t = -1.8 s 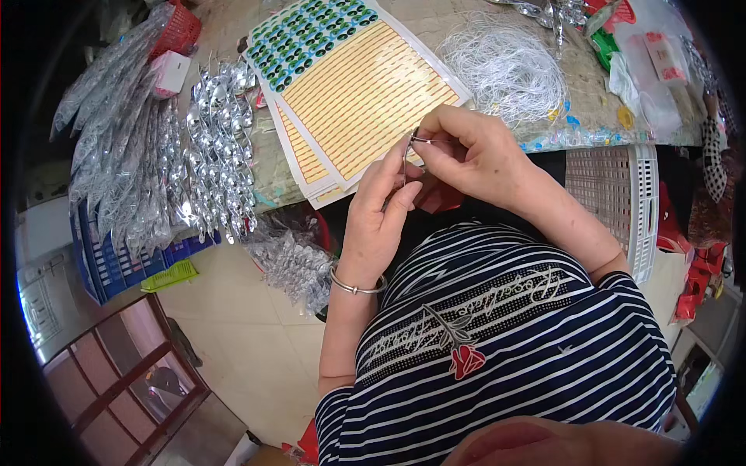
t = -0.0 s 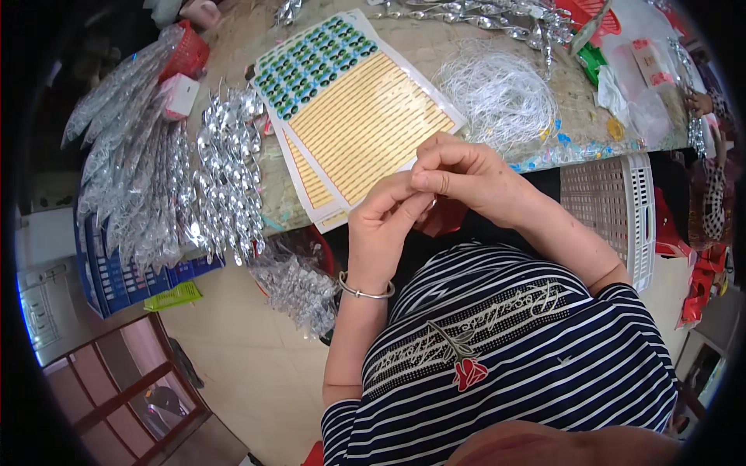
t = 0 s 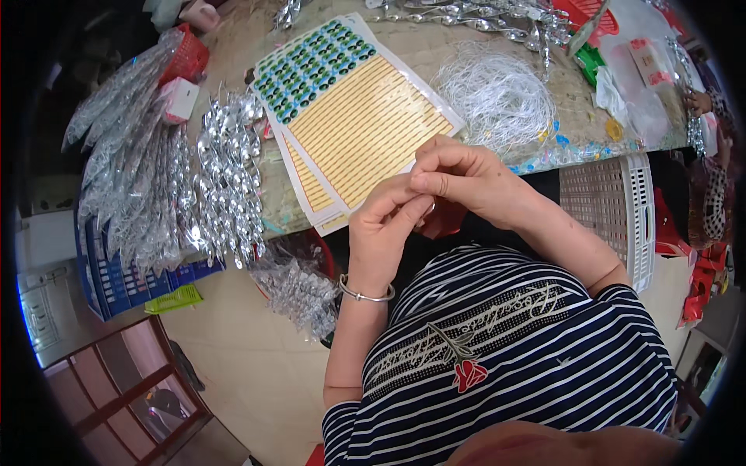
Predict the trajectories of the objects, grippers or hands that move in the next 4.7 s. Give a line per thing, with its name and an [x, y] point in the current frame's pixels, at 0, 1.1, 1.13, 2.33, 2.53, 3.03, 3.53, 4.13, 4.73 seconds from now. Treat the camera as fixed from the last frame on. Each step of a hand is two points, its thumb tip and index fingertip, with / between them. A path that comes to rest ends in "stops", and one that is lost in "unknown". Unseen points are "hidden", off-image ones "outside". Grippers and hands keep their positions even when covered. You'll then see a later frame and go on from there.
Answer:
twisted silver ornament: [430, 207] hidden hidden [334, 253] stops
thin white string: hidden [415, 193] [416, 193] [408, 195] [403, 201] [403, 204] [402, 201] [408, 200] [414, 200]
left hand: [424, 204]/[427, 193] [399, 201]/[405, 200] [397, 201]/[402, 200] [400, 203]/[409, 203] [409, 211]/[415, 209] [416, 219]/[421, 216] [409, 216]/[415, 213] [416, 219]/[420, 217] [405, 213]/[407, 205]
right hand: [420, 182]/[414, 186] [428, 185]/[430, 182] [431, 181]/[432, 178] [417, 184]/[414, 185] [414, 200]/[410, 195] [420, 210]/[416, 204] [420, 203]/[417, 200] [416, 204]/[419, 202] [425, 191]/[418, 197]

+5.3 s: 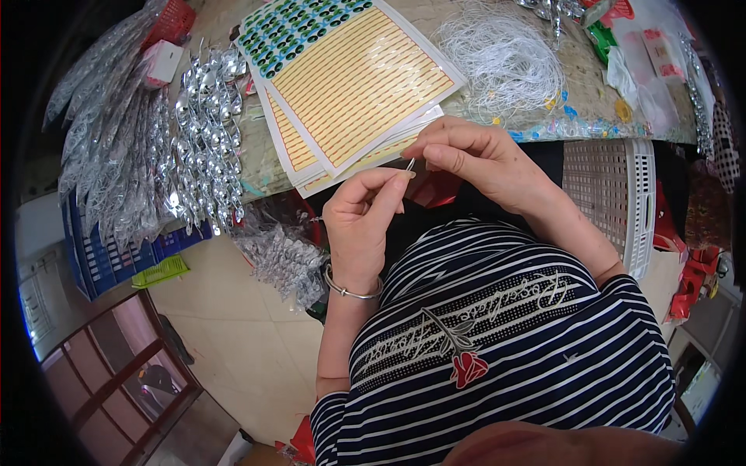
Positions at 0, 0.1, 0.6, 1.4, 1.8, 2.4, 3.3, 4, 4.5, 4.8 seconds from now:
twisted silver ornament: [317, 219] [316, 218] [321, 220] [368, 201] [325, 221] stops
thin white string: [410, 164] [409, 164] [417, 172] [429, 156] [406, 170] [406, 165] [399, 165] [408, 171] [406, 169] [411, 174]
right hand: [431, 153]/[411, 154] [431, 154]/[412, 155] [423, 174]/[410, 167] [457, 131]/[453, 149] [429, 184]/[429, 182] [426, 170]/[426, 166] [424, 172]/[419, 165] [420, 176]/[425, 167] [419, 176]/[419, 174] [420, 174]/[421, 175]

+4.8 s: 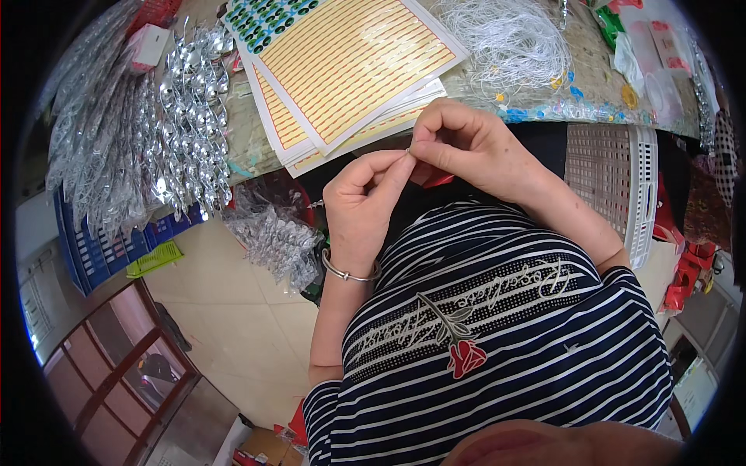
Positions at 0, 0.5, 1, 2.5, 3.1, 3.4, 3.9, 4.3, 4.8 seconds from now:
twisted silver ornament: [317, 204] [306, 212] [397, 179] hidden hidden hidden hidden hidden hidden
thin white string: [408, 150] [421, 145] [440, 117] hidden hidden hidden hidden hidden hidden
twisted silver ornament: hidden hidden hidden hidden hidden [395, 98] [407, 141] [394, 151] [343, 136]
left hand: [406, 165]/[406, 155] [397, 182]/[402, 176] [383, 224]/[384, 204] [235, 143]/[220, 124] [299, 136]/[291, 114] [352, 115]/[307, 77] [400, 152]/[408, 142] [397, 165]/[403, 154] [372, 142]/[367, 120]
right hand: [419, 151]/[420, 152] [491, 45]/[488, 51] [487, 29]/[480, 31] outside outside [454, 94]/[444, 85] [459, 2]/outside outside [406, 48]/[409, 57]

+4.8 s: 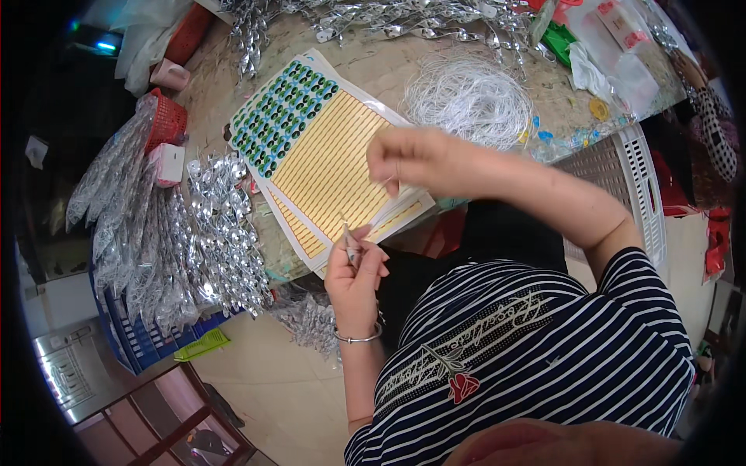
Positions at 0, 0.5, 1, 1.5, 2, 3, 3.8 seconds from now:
twisted silver ornament: [351, 246] [347, 244] [324, 237] [334, 236] [363, 226] [368, 230] [386, 240]
thin white string: [381, 186] [387, 225] [376, 218] [378, 243] [382, 222] stops
left hand: [374, 247]/[367, 228] [376, 240]/[368, 221] [356, 238]/[354, 237] [364, 244]/[361, 239] [363, 245]/[373, 228] [389, 252]/[360, 218] [404, 259]/[375, 217]
right hand: [376, 172]/[382, 176] [386, 222]/[384, 221] [400, 194]/[392, 193] [389, 250]/[374, 236] [400, 219]/[397, 224] [400, 217]/[403, 213] [397, 228]/[397, 219]

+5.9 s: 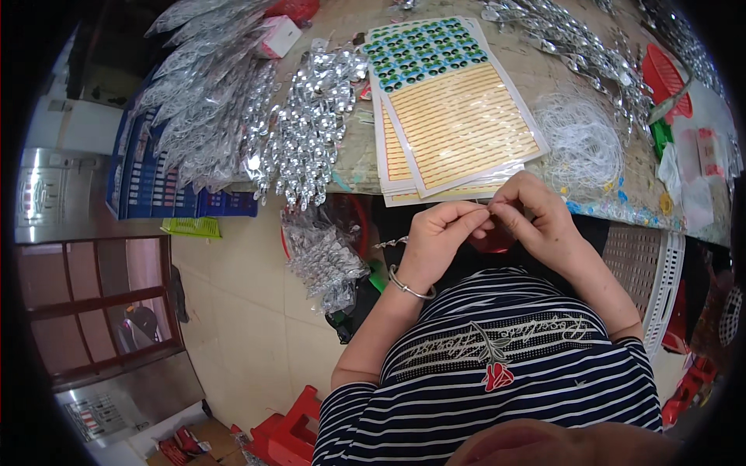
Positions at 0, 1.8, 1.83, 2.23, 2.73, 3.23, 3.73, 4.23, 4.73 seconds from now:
twisted silver ornament: [394, 242] [404, 237] [404, 237] [405, 236] [410, 234] [445, 228] [409, 234] stops
thin white string: [487, 206] [490, 215] [490, 214] [492, 207] [495, 214] [506, 210] [486, 206] [482, 209] [489, 213]
right hand: [501, 208]/[504, 207] [498, 210]/[495, 211] [499, 210]/[496, 210] [518, 192]/[502, 192] [506, 214]/[499, 207] [531, 200]/[528, 204] [501, 229]/[501, 223] [498, 234]/[497, 227] [496, 212]/[494, 217]

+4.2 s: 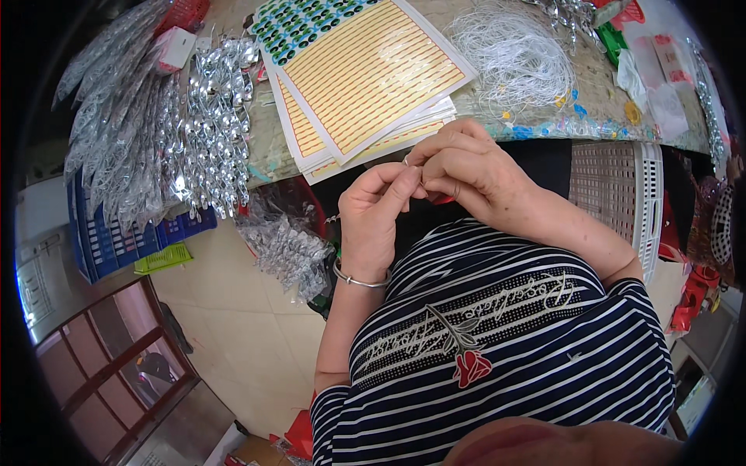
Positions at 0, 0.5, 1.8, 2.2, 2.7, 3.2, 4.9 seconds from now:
left hand: [412, 174]/[418, 171] [417, 177]/[422, 177] [419, 180]/[418, 173] [411, 180]/[417, 175] [418, 187]/[420, 181] [417, 185]/[419, 176] [413, 206]/[425, 203]
right hand: [434, 187]/[431, 180] [428, 162]/[427, 169] [434, 174]/[433, 163] [430, 174]/[434, 171] [430, 176]/[435, 175] [427, 168]/[426, 171] unknown

